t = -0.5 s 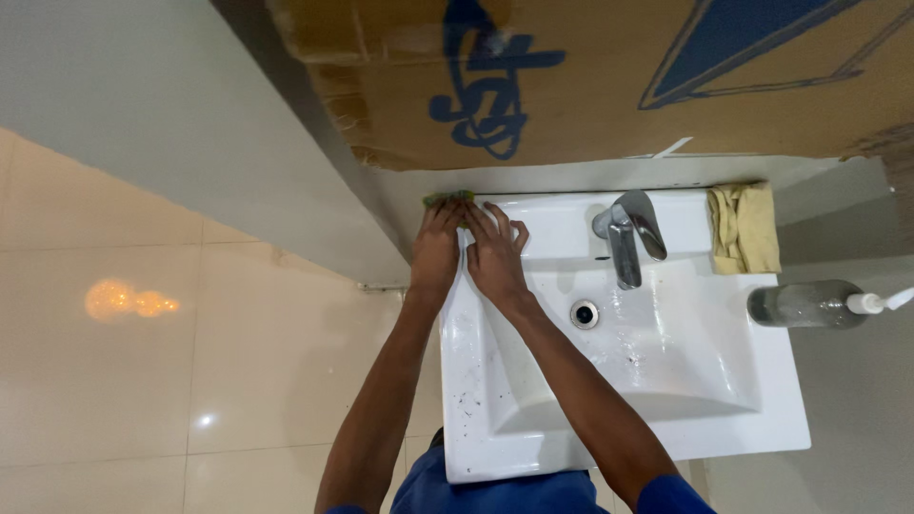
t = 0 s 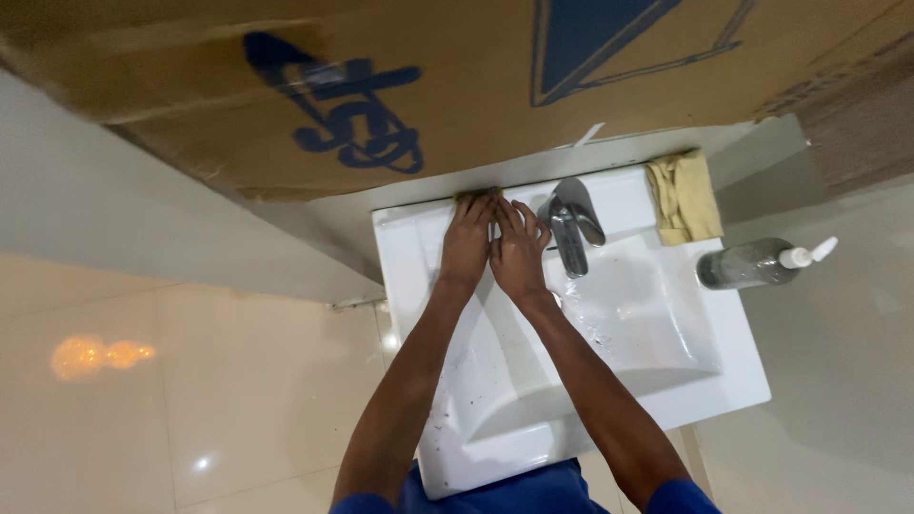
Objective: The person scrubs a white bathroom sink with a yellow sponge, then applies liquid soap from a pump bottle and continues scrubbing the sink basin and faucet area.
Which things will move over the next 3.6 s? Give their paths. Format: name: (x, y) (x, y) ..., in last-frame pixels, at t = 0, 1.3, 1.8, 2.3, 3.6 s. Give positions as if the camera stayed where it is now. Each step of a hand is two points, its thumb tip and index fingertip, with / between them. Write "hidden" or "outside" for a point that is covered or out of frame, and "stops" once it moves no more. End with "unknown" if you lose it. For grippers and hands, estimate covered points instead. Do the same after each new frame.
yellow and green sponge: (478, 198) (411, 228) (417, 244) (424, 224) (485, 240)
left hand: (482, 231)/(495, 197) (409, 259)/(419, 231) (418, 275)/(428, 248) (422, 243)/(432, 216) (483, 264)/(495, 238)
right hand: (499, 242)/(497, 206) (443, 274)/(427, 239) (453, 285)/(435, 254) (480, 285)/(470, 250) (547, 283)/(542, 242)

